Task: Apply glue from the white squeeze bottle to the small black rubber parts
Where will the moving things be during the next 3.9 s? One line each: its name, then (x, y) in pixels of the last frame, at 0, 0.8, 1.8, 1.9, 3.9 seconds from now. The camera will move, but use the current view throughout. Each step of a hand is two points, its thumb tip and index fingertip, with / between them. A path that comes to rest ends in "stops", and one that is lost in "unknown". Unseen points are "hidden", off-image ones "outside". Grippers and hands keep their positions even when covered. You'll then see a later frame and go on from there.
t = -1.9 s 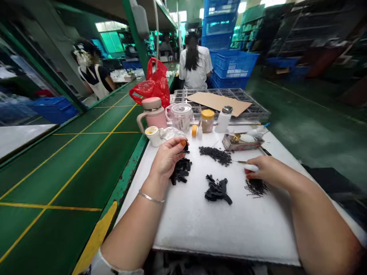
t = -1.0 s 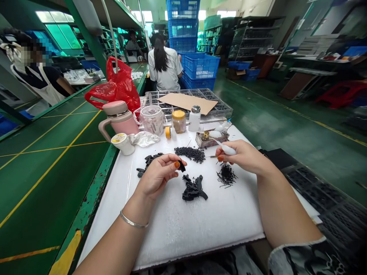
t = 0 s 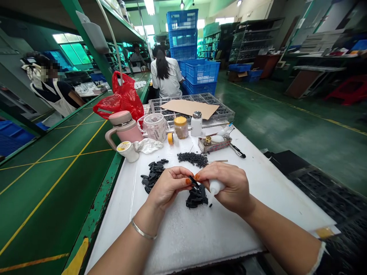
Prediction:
white squeeze glue bottle: (216, 186) (211, 196) (211, 187) (211, 185) hidden

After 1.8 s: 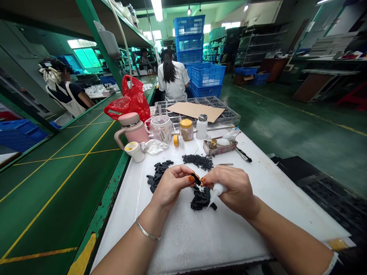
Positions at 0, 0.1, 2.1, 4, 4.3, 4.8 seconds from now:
small black rubber part: (197, 180) (196, 179) hidden hidden hidden (187, 173)

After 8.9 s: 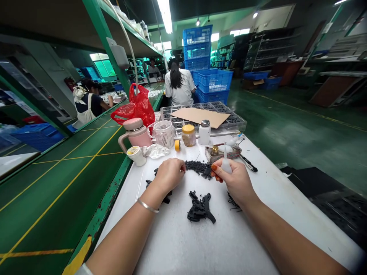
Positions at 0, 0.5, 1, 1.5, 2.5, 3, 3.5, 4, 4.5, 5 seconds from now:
white squeeze glue bottle: (226, 166) (220, 178) (216, 183) (215, 184) (214, 185) (214, 184) (211, 188) (207, 188) (213, 188) (213, 192)
small black rubber part: (210, 173) (201, 184) (196, 190) (196, 191) (195, 190) (196, 189) (198, 190) (198, 193) (195, 191) (196, 194)
left hand: (181, 171)/(185, 173) (192, 180)/(192, 176) (191, 184)/(189, 181) (194, 186)/(191, 183) (194, 182)/(193, 186) (195, 183)/(193, 186) (197, 184)/(195, 187) (198, 188)/(192, 193) (194, 185)/(192, 184) (191, 185)/(189, 190)
right hand: (210, 164)/(213, 169) (203, 181)/(206, 186) (200, 184)/(203, 191) (199, 184)/(202, 192) (199, 184)/(203, 193) (200, 184)/(203, 193) (204, 186)/(204, 190) (204, 189)/(206, 195) (201, 187)/(206, 196) (205, 192)/(206, 200)

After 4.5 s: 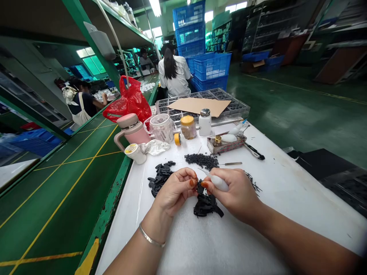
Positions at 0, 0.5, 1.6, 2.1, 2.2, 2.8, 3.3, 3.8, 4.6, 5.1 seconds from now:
white squeeze glue bottle: (218, 183) (219, 187) (219, 186) (219, 183) (220, 178) (216, 192) (213, 194) (217, 195) stops
left hand: (197, 181)/(195, 179) (194, 181)/(192, 186) (198, 181)/(195, 185) (200, 179)/(196, 182) (201, 179)/(196, 183) (201, 177)/(199, 178) (199, 180)/(198, 178) (198, 182)/(202, 180) (195, 176)/(196, 178) (196, 177)/(198, 179)

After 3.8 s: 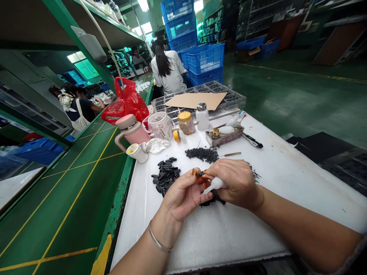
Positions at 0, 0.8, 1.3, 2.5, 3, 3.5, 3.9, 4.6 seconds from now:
white squeeze glue bottle: (216, 183) (218, 183) (219, 183) (217, 184) (224, 173) (222, 172) (219, 167) (218, 167)
left hand: (199, 174)/(202, 171) (195, 169)/(196, 170) (196, 170)/(198, 171) (199, 171)/(217, 177) (197, 168)/(212, 172) (199, 172)/(197, 172) (201, 173)/(200, 176) (200, 176)/(198, 177)
right hand: (207, 178)/(208, 181) (207, 177)/(209, 180) (206, 177)/(208, 180) (209, 178)/(206, 179) (211, 170)/(210, 172) (206, 171)/(209, 175) (204, 172)/(210, 178) (202, 174)/(208, 179)

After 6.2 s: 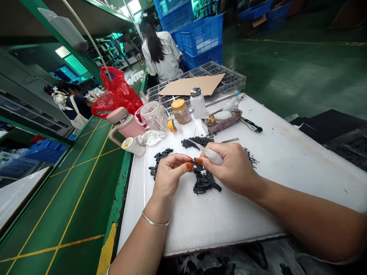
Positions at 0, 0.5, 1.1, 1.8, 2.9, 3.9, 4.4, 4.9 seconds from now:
white squeeze glue bottle: (213, 156) (215, 152) (217, 158) (216, 159) (210, 169) (207, 162) (210, 153) (224, 137)
small black rubber part: (197, 166) (198, 164) (197, 166) (196, 166) (191, 179) hidden hidden hidden
left hand: (193, 165)/(190, 161) (193, 163)/(190, 159) (190, 165)/(189, 161) (191, 165)/(191, 163) (190, 179)/(187, 176) (162, 150)/(162, 152) (168, 155)/(168, 154) (173, 162)/(172, 163)
right hand: (201, 158)/(204, 163) (201, 155)/(206, 163) (200, 159)/(207, 166) (200, 162)/(205, 166) (195, 174)/(201, 177) (203, 171)/(209, 175) (201, 159)/(209, 163) (217, 145)/(221, 147)

